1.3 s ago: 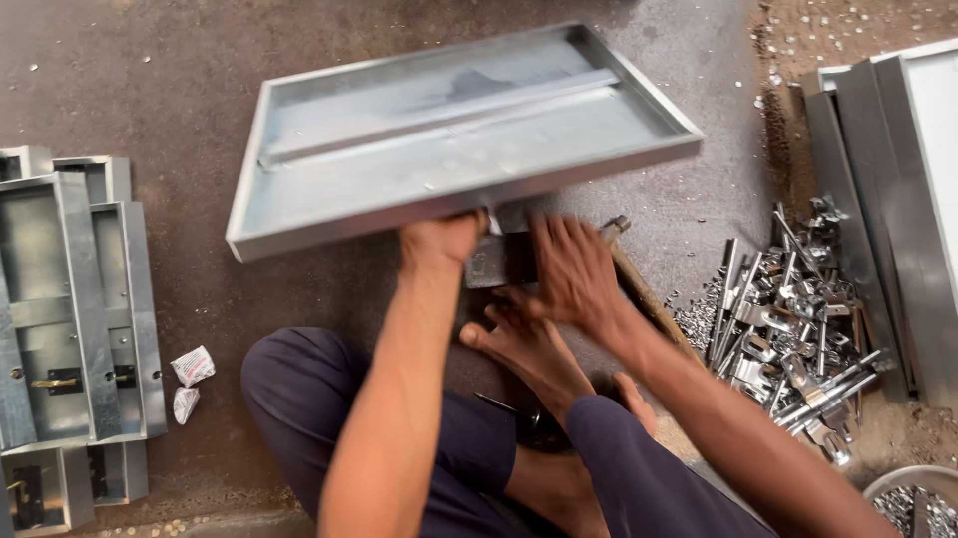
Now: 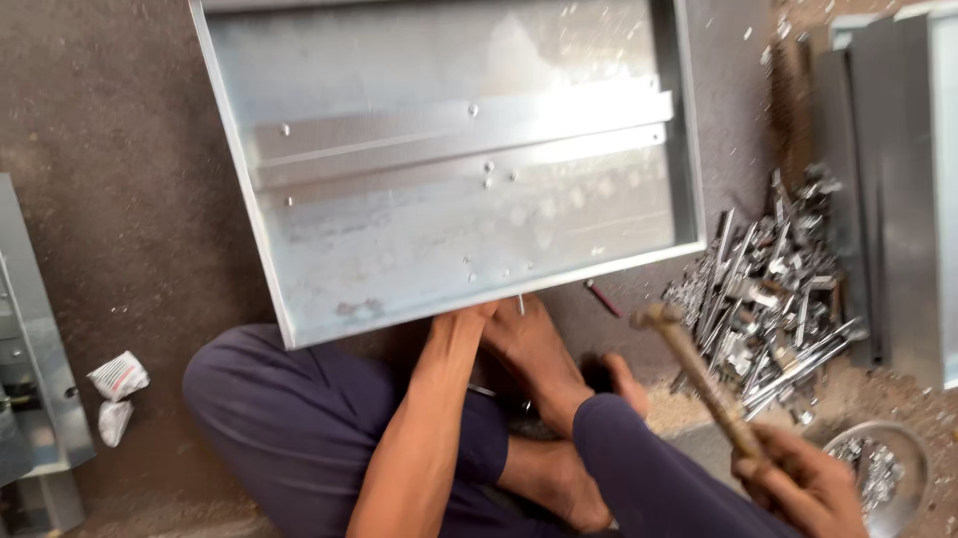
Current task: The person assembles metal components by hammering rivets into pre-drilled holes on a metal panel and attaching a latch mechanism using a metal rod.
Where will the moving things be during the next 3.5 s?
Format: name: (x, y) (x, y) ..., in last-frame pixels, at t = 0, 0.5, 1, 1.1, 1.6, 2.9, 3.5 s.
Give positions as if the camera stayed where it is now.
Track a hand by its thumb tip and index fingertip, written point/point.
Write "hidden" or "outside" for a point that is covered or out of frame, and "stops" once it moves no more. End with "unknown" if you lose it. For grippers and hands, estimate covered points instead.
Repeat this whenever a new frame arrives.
galvanized metal panel with center rib: (457, 154) (452, 156) (448, 160) (456, 171) (451, 171) (527, 138) (511, 137)
wooden-handled hammer: (707, 386) (586, 242) (571, 223) (604, 214) (568, 244) (688, 164) (660, 165)
left hand: (455, 222)/(479, 210) (459, 220)/(483, 209) (459, 219)/(483, 209) (459, 220)/(483, 210) (464, 220)/(488, 212) (494, 226)/(514, 218) (516, 297)/(506, 226)
right hand: (741, 449)/(737, 433) (622, 319)/(617, 311) (612, 289)/(614, 321) (621, 291)/(613, 314) (627, 319)/(625, 331) (650, 246)/(676, 237) (626, 249)/(658, 233)

